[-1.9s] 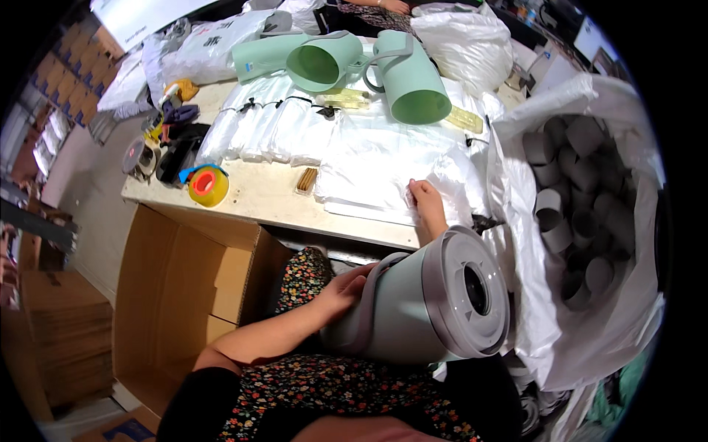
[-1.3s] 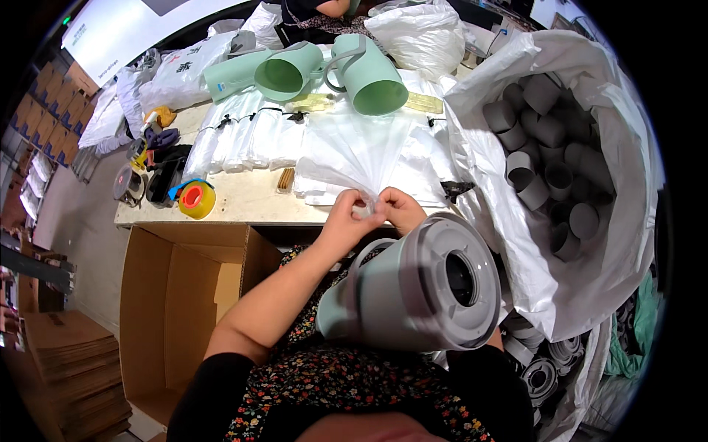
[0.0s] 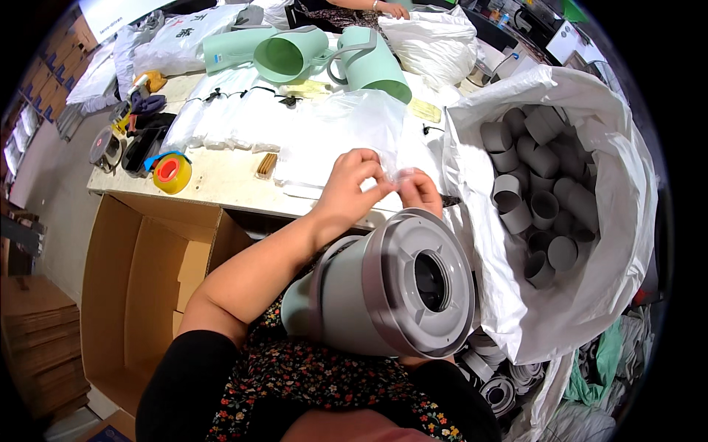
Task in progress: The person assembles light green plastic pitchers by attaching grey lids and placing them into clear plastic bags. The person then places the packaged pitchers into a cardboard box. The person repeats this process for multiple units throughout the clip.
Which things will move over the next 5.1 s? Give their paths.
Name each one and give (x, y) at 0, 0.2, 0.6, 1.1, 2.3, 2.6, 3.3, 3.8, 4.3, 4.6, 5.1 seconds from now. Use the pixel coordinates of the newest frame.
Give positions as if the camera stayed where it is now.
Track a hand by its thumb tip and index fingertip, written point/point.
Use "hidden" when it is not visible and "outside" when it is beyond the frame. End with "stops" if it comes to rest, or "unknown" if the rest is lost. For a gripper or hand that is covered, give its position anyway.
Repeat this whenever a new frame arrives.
light green pitcher with grey handle: (371, 290) (371, 290) (366, 271) (348, 225) (187, 378) (181, 365) hidden hidden (170, 338) stops
clear plastic bag: (360, 135) (388, 165) (369, 217) (339, 221) (188, 374) (183, 361) hidden hidden (173, 331) stops
left hand: (392, 188)/(384, 176) (336, 159)/(332, 160) (318, 229)/(329, 230) (334, 309)/(326, 261) (207, 361)/(206, 359) (206, 360)/(206, 349) (289, 251)/(282, 236) (290, 219)/(290, 214) (284, 248)/(280, 242) (331, 327)/(336, 324) (242, 347)/(242, 340)
right hand: (421, 182)/(415, 176) (469, 216)/(461, 204) (407, 353)/(402, 349) (330, 329)/(321, 316) (380, 301)/(371, 291) (408, 257)/(409, 243) (420, 280)/(424, 284) (391, 297)/(390, 289) (345, 295)/(337, 291) (360, 279)/(330, 280) (388, 408)/(352, 382)

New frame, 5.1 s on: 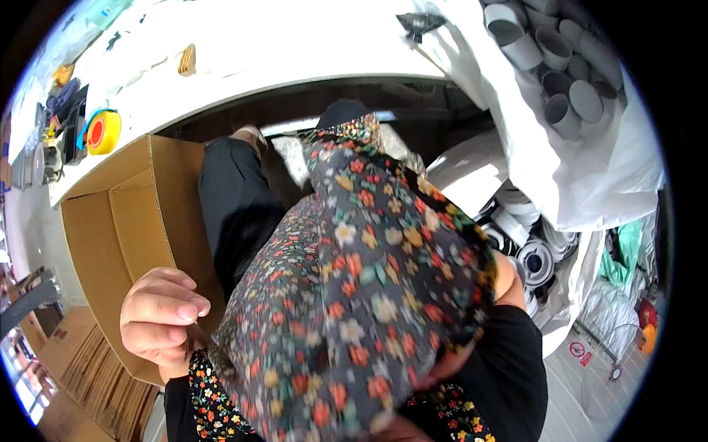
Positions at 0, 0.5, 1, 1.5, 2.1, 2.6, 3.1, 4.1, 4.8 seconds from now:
brown biscuit: hidden hidden hidden hidden hidden hidden hidden (164, 86) (375, 364)
left hand: (181, 351)/(181, 335) (203, 325)/(206, 310) (202, 311)/(199, 301) (137, 325)/(139, 309) (228, 239)/(227, 220) (176, 86)/(175, 82) (168, 84)/(167, 86) (145, 100)/(143, 103) (210, 406)/(193, 425)
right hand: (420, 372)/(353, 355) (457, 304)/(400, 288) (436, 257)/(361, 243) (275, 298)/(207, 272) (227, 195)/(224, 188) (288, 147)/(283, 142) (277, 166)/(273, 162) stops

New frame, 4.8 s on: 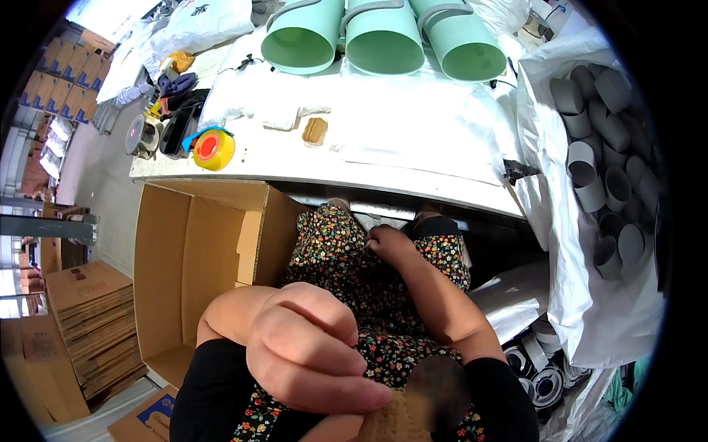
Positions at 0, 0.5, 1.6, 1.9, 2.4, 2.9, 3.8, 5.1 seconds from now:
brown biscuit: (396, 420) (473, 392) stops
light green pitcher with grey handle: (460, 42) (455, 22) (395, 217) (321, 193) (422, 238) (390, 215) (464, 322) (431, 285)
grey cup-shaped cap: hidden hidden (606, 250) (485, 264) (390, 312) (361, 304) hidden (346, 305)
round grey threaded lid: hidden hidden hidden hidden hidden hidden (542, 253) (522, 235)
left hand: (370, 388)/(372, 394) (342, 252)/(343, 220) (272, 203)/(289, 196) (176, 165)/(205, 146) (390, 127)/(401, 108) (359, 162)/(343, 130) (410, 310)/(428, 270) (348, 199)/(351, 188)
right hand: (371, 242)/(371, 237) (481, 50)/(475, 52) (600, 257)/(610, 259) (501, 282)/(505, 259) (521, 331)/(519, 327) (550, 354)/(544, 346) (532, 343)/(563, 289) (567, 296)/(540, 277)

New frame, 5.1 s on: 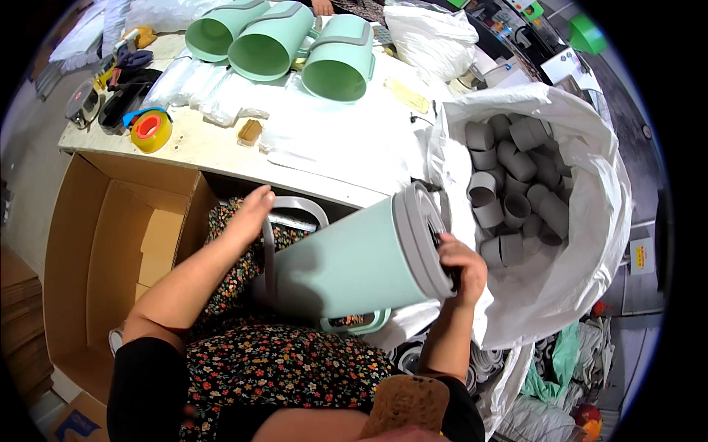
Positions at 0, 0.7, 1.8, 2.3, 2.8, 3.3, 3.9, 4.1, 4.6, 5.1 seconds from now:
light green pitcher with grey handle: (348, 265) (346, 257) (347, 270) (356, 264) (354, 251) (295, 187) (146, 290) (197, 312) (179, 306) hidden
grey cup-shaped cap: (263, 290) (272, 277) (273, 290) hidden hidden hidden (141, 358) hidden hidden hidden
round grey threaded lid: (424, 241) (417, 257) (418, 265) (425, 263) (414, 230) (319, 115) hidden hidden hidden hidden
clear plastic bag: (348, 138) (337, 135) (339, 153) (384, 166) (380, 202) (288, 181) (150, 292) (200, 302) (183, 298) hidden
left hand: (270, 195)/(272, 188) (308, 217)/(332, 219) (313, 223)/(327, 224) (350, 214)/(345, 212) (293, 235)/(293, 227) (332, 274)/(340, 238) (115, 272)/(113, 266) (192, 285)/(190, 280) (206, 296)/(206, 293) (176, 207)/(177, 194)
right hand: (471, 272)/(444, 262) (340, 158)/(343, 157) (330, 200)/(330, 197) (413, 216)/(400, 216) (413, 324)/(411, 317) (294, 316)/(285, 304) (275, 285)/(263, 275) (281, 293)/(273, 283) (370, 158)/(371, 152) (323, 198)/(324, 187)

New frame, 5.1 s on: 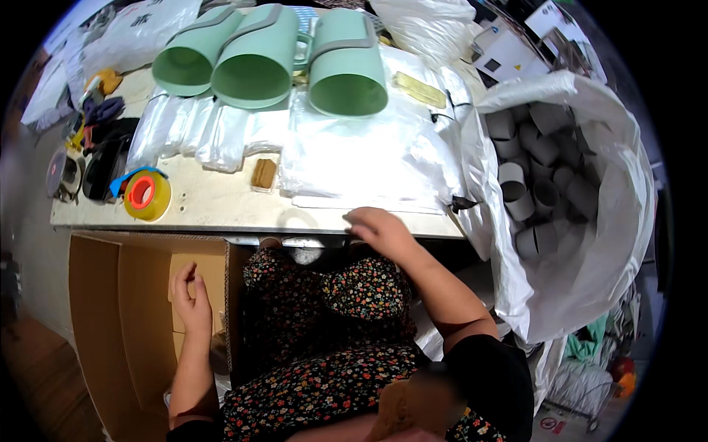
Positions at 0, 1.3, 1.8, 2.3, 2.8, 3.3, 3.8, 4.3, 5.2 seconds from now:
light green pitcher with grey handle: (346, 64) (348, 60) (381, 89) (356, 305) (366, 265) (351, 238) (382, 266) (432, 352) (440, 345)
grey cup-shaped cap: hidden (505, 181) (534, 209) (376, 325) (338, 350) (329, 333) (337, 351) hidden hidden
round grey threaded lid: hidden hidden hidden hidden hidden hidden (469, 366) (505, 307) (508, 299)
left hand: (199, 278)/(195, 264) (356, 89)/(347, 98) (341, 106)/(332, 86) (259, 251)/(259, 218) (400, 187)/(414, 165) (319, 220)/(302, 184) (346, 258)/(344, 243) (382, 360)/(403, 321) (384, 334)/(395, 293)
right hand: (356, 230)/(354, 217) (509, 192)/(523, 179) (541, 218)/(549, 199) (383, 320)/(383, 297) (461, 358)/(471, 349) (434, 385)/(437, 383) (461, 377)/(470, 371) (553, 297)/(538, 279) (493, 344)/(519, 305)

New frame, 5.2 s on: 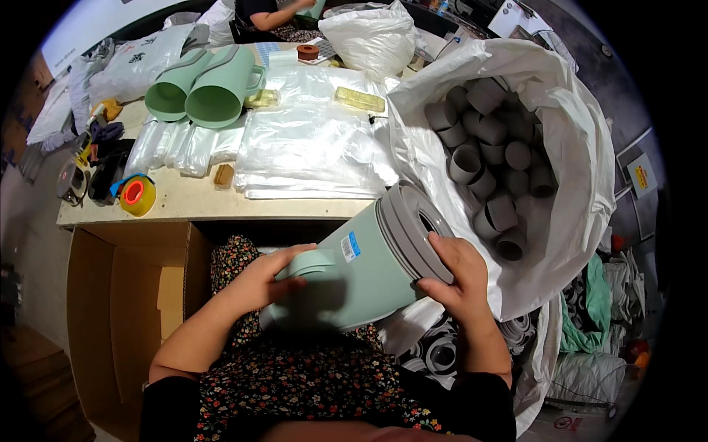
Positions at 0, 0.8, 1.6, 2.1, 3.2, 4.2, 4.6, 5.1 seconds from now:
light green pitcher with grey handle: (343, 276) (338, 274) (327, 267) (336, 264) (318, 274) (329, 281) (328, 295) (328, 295)
grey cup-shaped cap: hidden hidden hidden hidden (258, 311) (271, 315) (270, 319) hidden
round grey threaded lid: (417, 234) (406, 224) (384, 211) (394, 220) (389, 230) (400, 251) (397, 265) (397, 265)
clear plastic bag: (310, 149) (310, 149) (310, 149) (310, 149) (310, 149) (298, 149) (280, 167) (350, 176)
left hand: (307, 284)/(315, 247) (308, 314)/(306, 290) (297, 292)/(298, 270) (303, 293)/(310, 265) (255, 224)/(269, 215) (293, 239)/(311, 232) (322, 196)/(318, 201) (323, 214)/(329, 205)
right hand: (417, 287)/(431, 238) (417, 270)/(420, 228) (396, 259)/(392, 216) (443, 219)/(430, 190) (410, 292)/(398, 251) (317, 192)/(319, 199) (327, 199)/(322, 198) (391, 314)/(379, 296)

